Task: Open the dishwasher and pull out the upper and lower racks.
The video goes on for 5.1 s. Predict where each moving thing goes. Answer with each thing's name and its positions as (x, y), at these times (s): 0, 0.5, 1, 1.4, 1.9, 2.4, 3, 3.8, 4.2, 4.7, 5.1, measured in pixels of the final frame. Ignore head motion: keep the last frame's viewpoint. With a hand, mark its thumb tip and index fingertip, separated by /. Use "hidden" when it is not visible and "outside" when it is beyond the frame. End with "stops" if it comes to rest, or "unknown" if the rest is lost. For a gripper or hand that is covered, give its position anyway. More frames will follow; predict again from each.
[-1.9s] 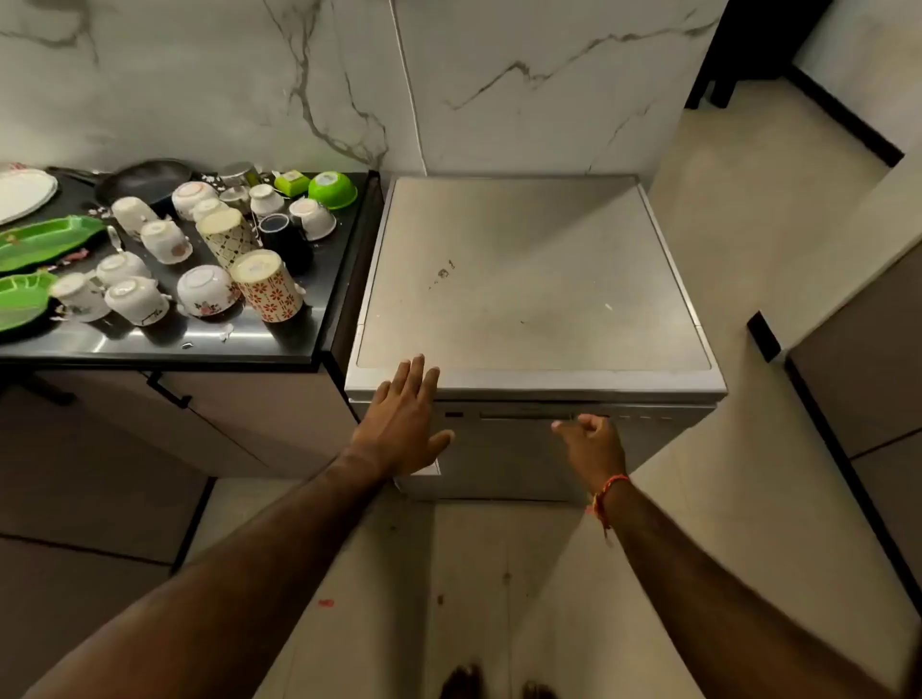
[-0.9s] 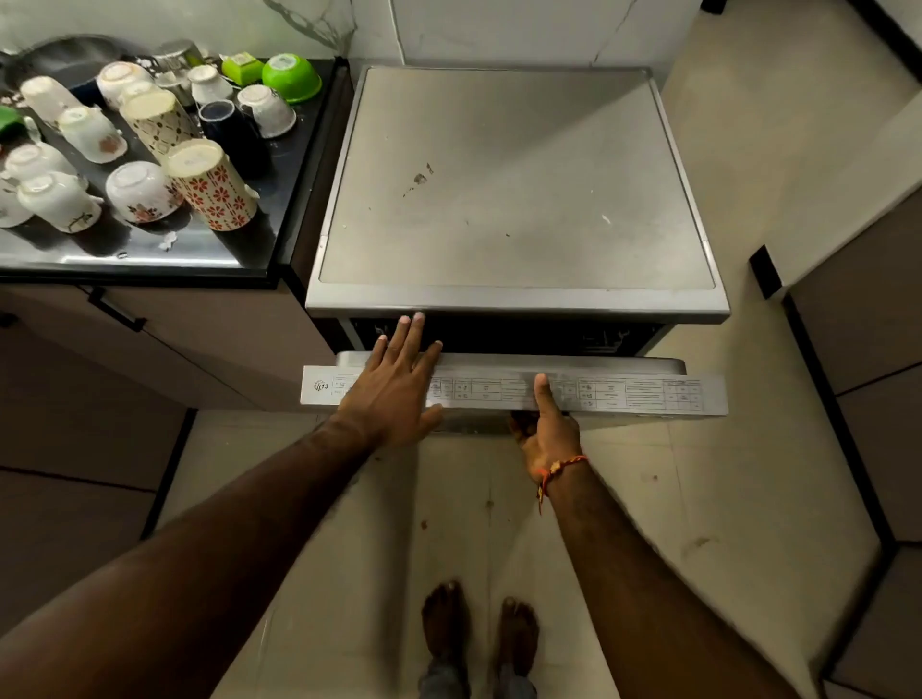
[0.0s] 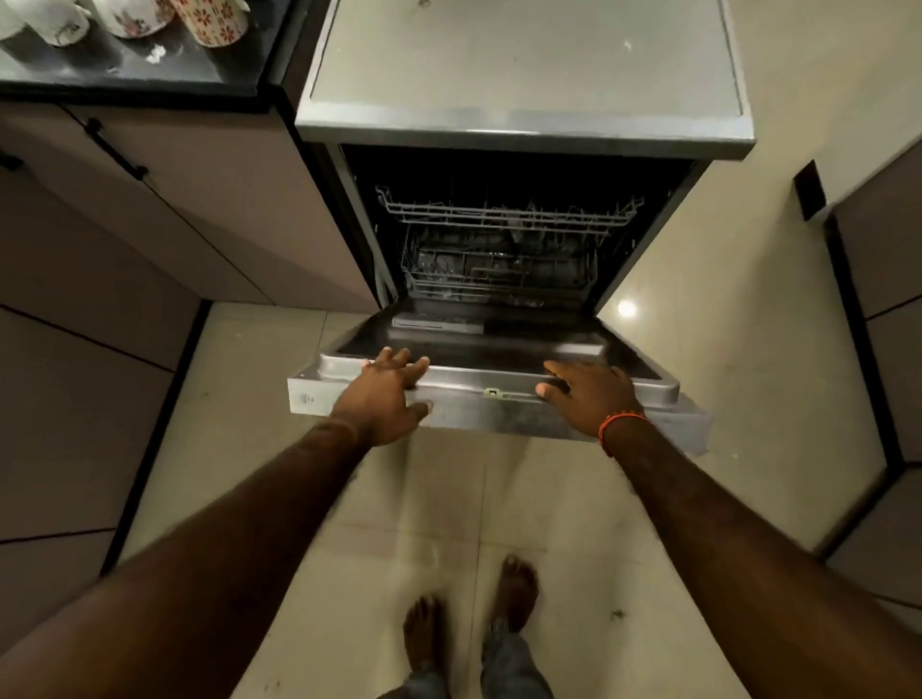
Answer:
steel dishwasher door: (497, 353) (486, 431) (484, 426) (485, 423) (485, 439) stops
lower wire rack with cutlery basket: (497, 267) (497, 267) (497, 267) (497, 267) (497, 267) (497, 267) (497, 267) (496, 278) (494, 302) (492, 343) (489, 386)
left hand: (430, 404)/(425, 355) (421, 517)/(421, 496) (431, 550)/(427, 520) (436, 533)/(426, 502) (449, 474)/(431, 429) (442, 377)/(430, 330) (457, 316)/(448, 273) (461, 357)/(450, 315) (451, 407)/(445, 365) (443, 476)/(437, 426) (438, 538)/(431, 482)
right hand: (539, 382)/(549, 361) (524, 528)/(524, 498) (518, 563)/(511, 524) (514, 556)/(511, 521) (532, 505)/(536, 465) (548, 390)/(553, 349) (537, 319)/(542, 281) (536, 356)/(536, 321) (534, 408)/(533, 370) (533, 473)/(530, 433) (534, 537)/(527, 494)

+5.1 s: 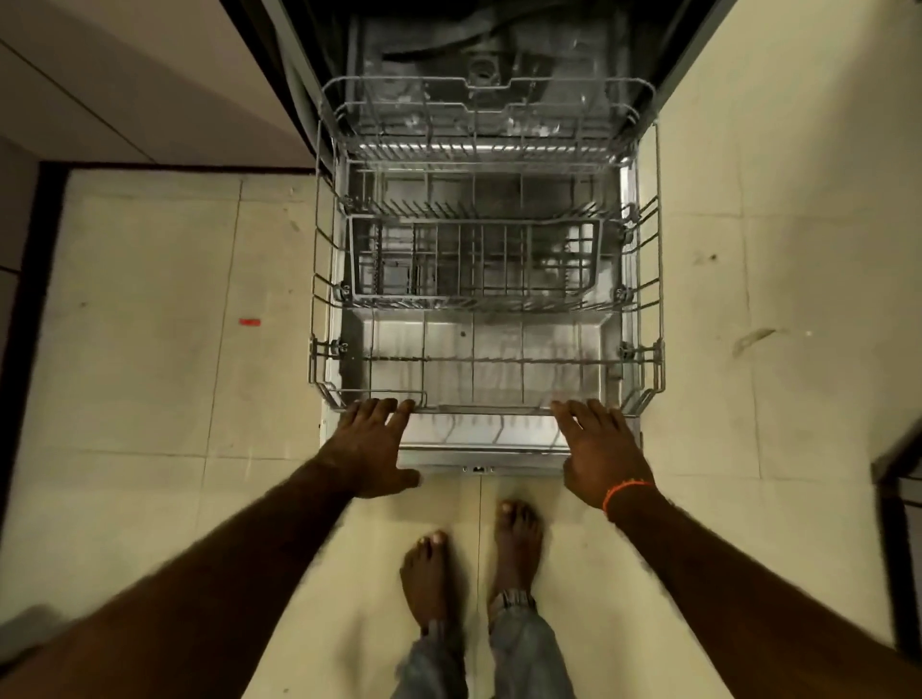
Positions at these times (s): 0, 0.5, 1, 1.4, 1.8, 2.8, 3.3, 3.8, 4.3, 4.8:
lower wire rack with cutlery basket: (486, 252) (486, 274) (479, 311) stops
upper wire rack: outside outside outside outside outside outside outside (516, 70) (509, 97) (507, 102)
left hand: (424, 476)/(408, 395) (417, 498)/(406, 424) (411, 367)/(390, 291) (403, 181)/(371, 71) outside outside/(344, 10) (341, 67)/(351, 88) (324, 304)/(336, 278) (296, 353)/(320, 328) (327, 418)/(295, 288)
right hand: (570, 462)/(556, 400) (575, 476)/(560, 418) (581, 376)/(573, 312) (629, 174)/(630, 89) outside (691, 35)/outside (710, 94)/(698, 77) (711, 324)/(702, 295) (711, 407)/(689, 367) (668, 426)/(675, 340)

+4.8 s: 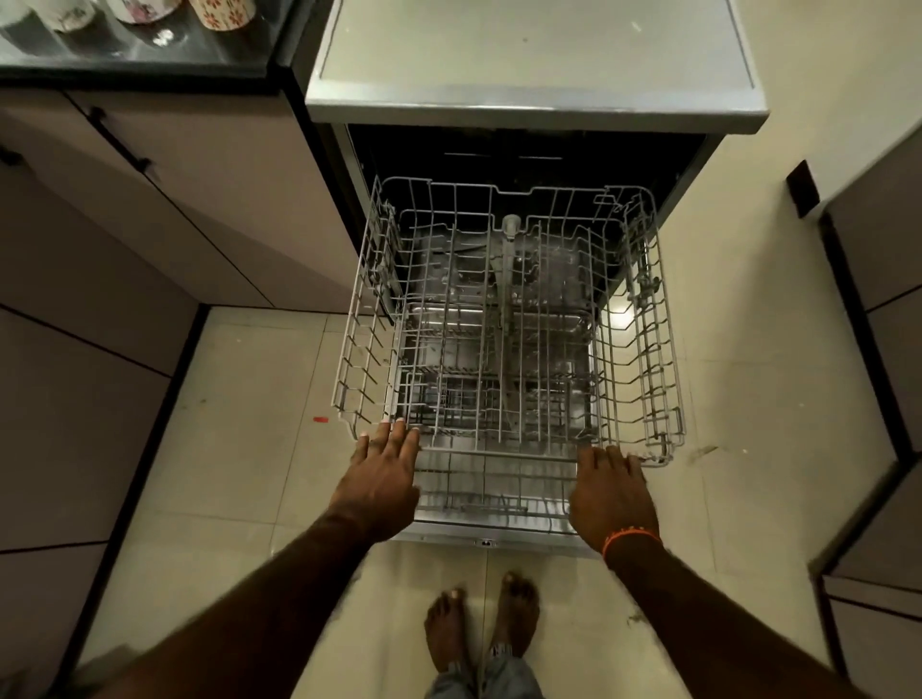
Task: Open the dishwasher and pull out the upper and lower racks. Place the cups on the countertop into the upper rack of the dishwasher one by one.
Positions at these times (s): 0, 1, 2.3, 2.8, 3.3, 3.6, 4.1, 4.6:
upper wire rack: (507, 324) (500, 291) stops
red floral mug: (223, 12) (223, 12) (223, 12) (223, 12) outside outside outside (306, 116)
left hand: (420, 480)/(410, 420) (352, 382)/(295, 287) (18, 147)/outside (90, 6)/outside outside outside outside (231, 86)/(308, 41)
right hand: (577, 494)/(582, 452) (468, 389)/(464, 304) (168, 156)/(193, 99) (200, 35)/outside outside outside outside (254, 122)/(337, 88)

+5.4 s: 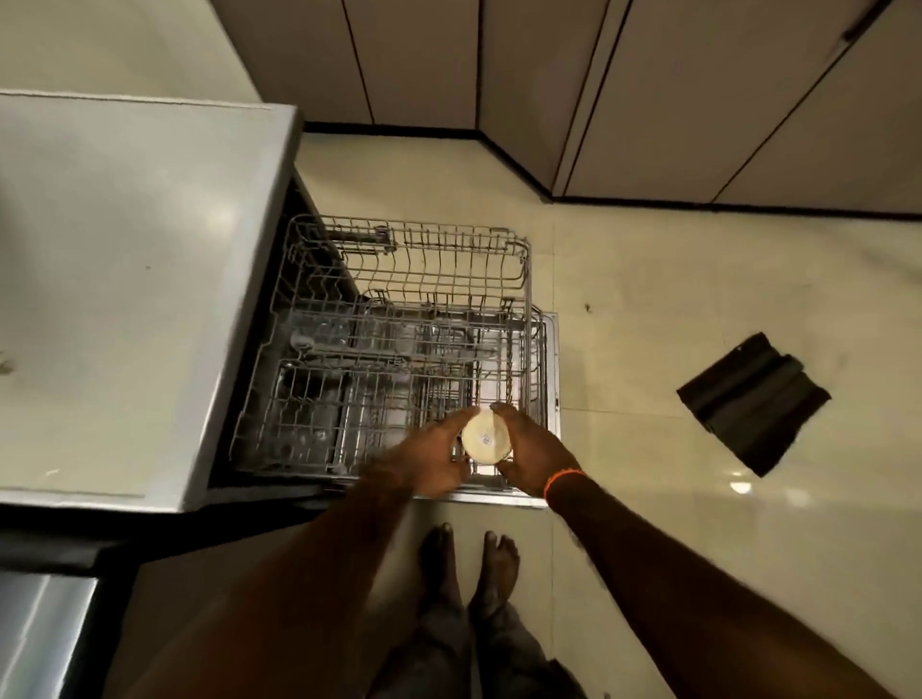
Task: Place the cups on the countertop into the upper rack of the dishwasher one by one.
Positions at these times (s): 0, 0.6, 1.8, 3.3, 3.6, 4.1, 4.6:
left hand: (465, 468)/(475, 404) (469, 476)/(465, 422) (462, 454)/(433, 390) outside outside outside outside
right hand: (499, 468)/(496, 407) (500, 471)/(478, 419) (497, 455)/(489, 398) outside outside outside outside

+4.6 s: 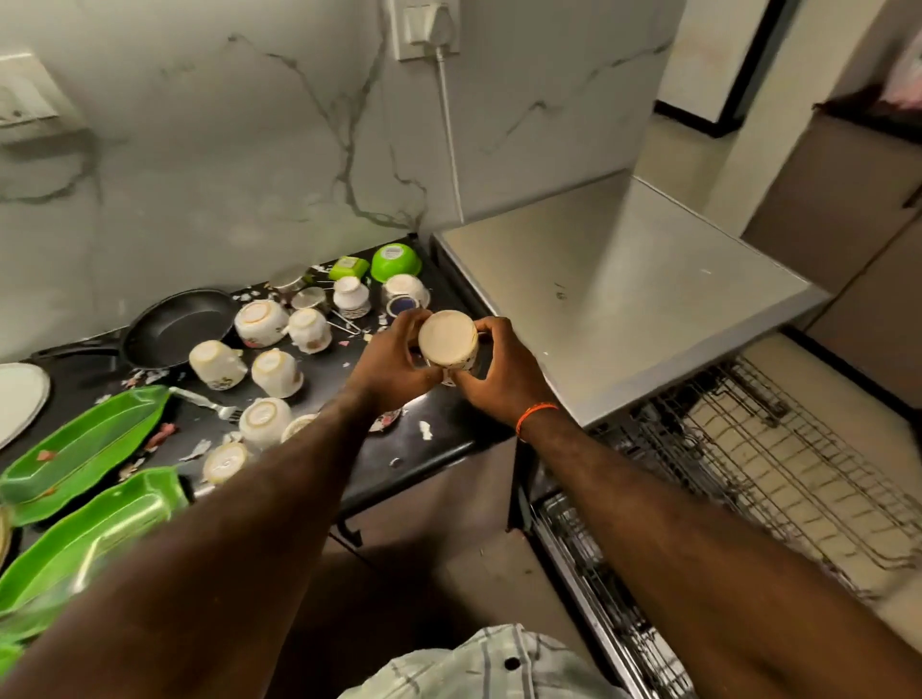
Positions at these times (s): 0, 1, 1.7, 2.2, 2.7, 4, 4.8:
cream dotted mug: (448, 344) (738, 532) (689, 562) (689, 570) (700, 562) hidden hidden
left hand: (448, 373)/(430, 319) (713, 535)/(744, 506) (667, 548)/(696, 540) (670, 557)/(703, 550) (688, 553)/(701, 518) (473, 367)/(448, 326) (393, 332)/(386, 293)
right hand: (449, 374)/(474, 332) (716, 551)/(773, 539) (680, 584)/(714, 568) (685, 586)/(726, 583) (706, 574)/(734, 562) (520, 390)/(521, 344) (404, 335)/(417, 304)

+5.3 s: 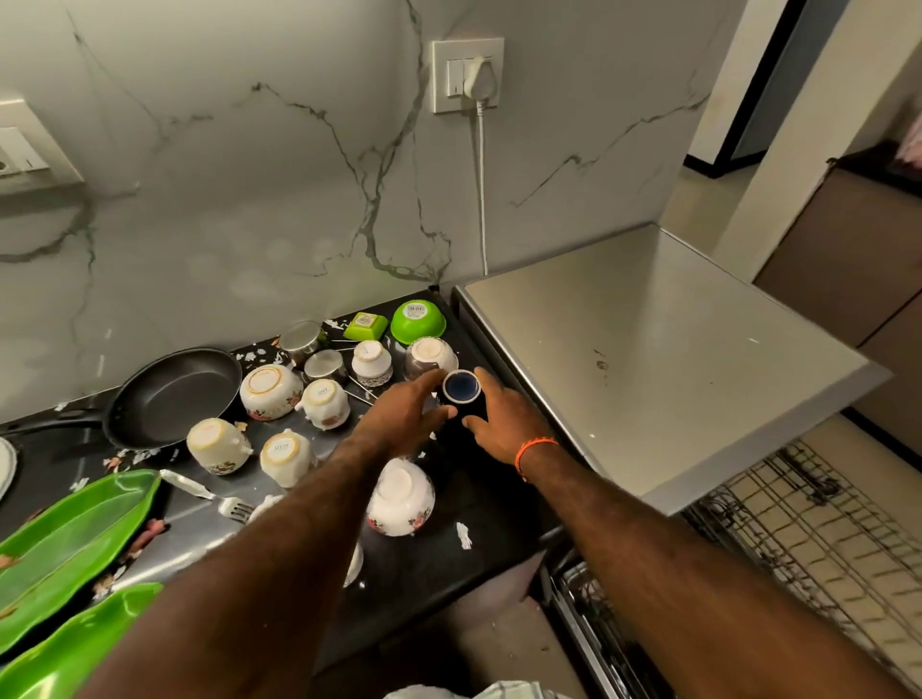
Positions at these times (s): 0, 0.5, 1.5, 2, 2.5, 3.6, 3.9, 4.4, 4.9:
dark blue mug: (462, 395) (635, 460) (767, 629) (720, 627) (713, 643) (724, 654) (724, 654) hidden hidden
left hand: (453, 410)/(445, 372) (621, 482)/(603, 425) (745, 623)/(764, 611) (699, 634)/(719, 608) (698, 639)/(720, 628) (725, 644)/(738, 610) (777, 643)/(782, 583) (667, 530)/(658, 462) (443, 451)/(423, 395)
right hand: (465, 421)/(480, 367) (624, 486)/(638, 423) (754, 662)/(777, 608) (721, 653)/(731, 626) (721, 671)/(731, 633) (747, 673)/(771, 644) (779, 670)/(835, 625) (680, 563)/(696, 496) (479, 472)/(483, 411)

